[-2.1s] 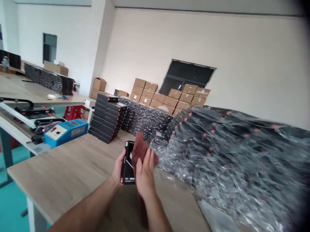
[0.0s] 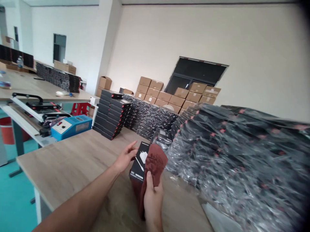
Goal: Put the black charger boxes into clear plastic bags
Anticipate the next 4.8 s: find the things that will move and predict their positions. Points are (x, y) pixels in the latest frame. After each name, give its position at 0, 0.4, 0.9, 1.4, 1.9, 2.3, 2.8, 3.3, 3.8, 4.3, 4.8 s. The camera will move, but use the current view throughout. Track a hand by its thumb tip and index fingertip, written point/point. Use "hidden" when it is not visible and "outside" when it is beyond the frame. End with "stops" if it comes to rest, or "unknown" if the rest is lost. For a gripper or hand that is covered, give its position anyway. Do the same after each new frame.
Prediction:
black charger box: (141, 162) (133, 173) (134, 164) (135, 156) (140, 161) (156, 169) (162, 173) (158, 173) (161, 174) (162, 176) (158, 179)
reddish-brown cloth: (154, 164) (150, 152) (134, 157) (131, 174) (175, 202) (189, 207) stops
left hand: (138, 151)/(139, 142) (139, 151)/(153, 157) unknown
right hand: (150, 171)/(152, 165) (146, 158)/(158, 152) (130, 179)/(132, 160) (141, 181)/(136, 173) (182, 186)/(183, 177) (165, 179)/(154, 170) (174, 184)/(166, 175) (168, 183)/(159, 177) (172, 185)/(165, 178) (174, 185)/(165, 179) (170, 184)/(157, 180)

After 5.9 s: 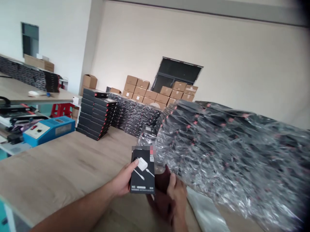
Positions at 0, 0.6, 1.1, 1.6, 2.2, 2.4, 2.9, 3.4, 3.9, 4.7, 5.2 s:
black charger box: (143, 170) (143, 165) (131, 186) (130, 190) (127, 196) (128, 196) (128, 194) (130, 189) (127, 197) (127, 188) (128, 182)
reddish-brown cloth: (163, 190) (145, 214) (141, 200) stops
clear plastic bag: hidden hidden (210, 225) (207, 212) (145, 166) (142, 167) (144, 172) (160, 164) (146, 166) (145, 161) (145, 158)
left hand: (139, 162)/(145, 165) (134, 156)/(133, 151) (134, 175)/(138, 170) (133, 177)/(137, 176) (136, 172)/(132, 181) (135, 178)/(133, 179) (135, 177)/(132, 178) (132, 173)/(133, 159) (130, 181)/(135, 171) (131, 172)/(135, 165) (131, 165)/(135, 157)
right hand: (171, 174)/(168, 174) (142, 183)/(144, 170) (218, 223)/outside (210, 195)/(220, 210) (145, 168)/(144, 173) (147, 169)/(146, 169) (143, 174)/(142, 177) (172, 170)/(171, 168) (145, 172)/(144, 174) (150, 174)/(149, 176) (148, 175)/(146, 175)

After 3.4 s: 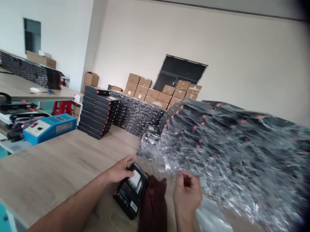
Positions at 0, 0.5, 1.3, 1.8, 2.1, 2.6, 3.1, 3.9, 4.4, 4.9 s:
black charger box: (131, 189) (128, 199) (128, 189) (129, 183) (130, 183) (136, 173) (135, 175) (146, 174) (161, 175) (146, 157)
clear plastic bag: (164, 165) (149, 167) (147, 162) (147, 158) (148, 158) (148, 152) (142, 159) (146, 172) (152, 185) (142, 167)
left hand: (134, 173)/(135, 159) (132, 182)/(138, 171) (133, 172)/(137, 165) (133, 165)/(137, 157) (132, 166)/(138, 160) (135, 161)/(135, 154) unknown
right hand: (177, 172)/(176, 171) (147, 173)/(146, 175) (153, 175)/(152, 176) (150, 176)/(149, 176) (152, 172)/(150, 173) (152, 168)/(153, 170) (138, 184)/(141, 172) (157, 168)/(155, 166) (171, 168)/(168, 168) (140, 172)/(135, 173)

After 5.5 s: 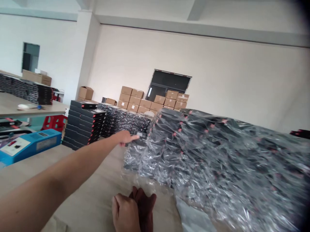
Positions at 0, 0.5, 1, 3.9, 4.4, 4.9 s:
reddish-brown cloth: (144, 206) (144, 206) (143, 198) (121, 197) stops
black charger box: (94, 112) (99, 112) (110, 148) (119, 219) (115, 225) (110, 219)
clear plastic bag: hidden hidden hidden outside (182, 219) (133, 176)
left hand: (137, 137)/(128, 139) (103, 112)/(102, 112) (100, 154)/(108, 146) (118, 195)/(128, 176) (121, 196)/(125, 199) (117, 174)/(119, 195)
right hand: (119, 197)/(114, 206) (127, 193)/(134, 188) (124, 195)/(125, 201) outside (189, 191)/(196, 205) (133, 177)/(132, 183)

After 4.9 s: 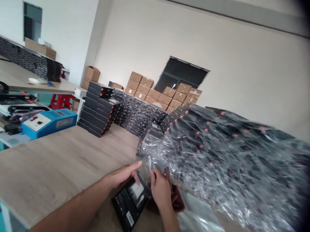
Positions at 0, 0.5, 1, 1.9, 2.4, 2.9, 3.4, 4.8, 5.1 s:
black charger box: (131, 201) (130, 201) (129, 197) (132, 196) (128, 209) (117, 209) (125, 197) (127, 189) (127, 191)
clear plastic bag: (151, 168) (150, 169) (149, 171) (162, 166) (149, 174) (143, 175) (147, 170) (149, 164) (150, 166)
left hand: (139, 164)/(139, 183) (142, 183)/(140, 182) (142, 177)/(139, 180) (138, 177)/(139, 163) (135, 196)/(144, 181) (128, 197)/(131, 182) (131, 180)/(136, 168) (133, 170)/(138, 166) (134, 172)/(139, 166)
right hand: (153, 169)/(150, 173) (153, 173)/(154, 173) (149, 176)/(149, 177) (169, 174)/(168, 174) (159, 174)/(158, 178) (142, 176)/(141, 179) (146, 175)/(144, 176) (151, 175)/(150, 178) (155, 173)/(153, 177)

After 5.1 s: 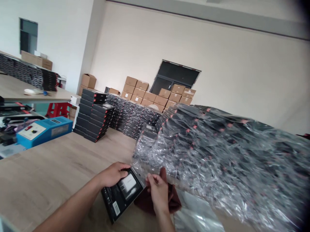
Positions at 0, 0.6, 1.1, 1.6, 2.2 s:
black charger box: (122, 193) (124, 187) (125, 184) (133, 178) (133, 178)
clear plastic bag: (144, 166) (144, 164) (144, 160) (142, 155) (141, 157)
left hand: (129, 173)/(134, 168) (128, 168)/(133, 162) (128, 164)/(132, 160) (131, 165)/(130, 158) (129, 170)/(134, 162)
right hand: (150, 173)/(148, 177) (146, 180)/(144, 182) (146, 173)/(145, 175) (146, 171)/(149, 164) (146, 174)/(149, 165)

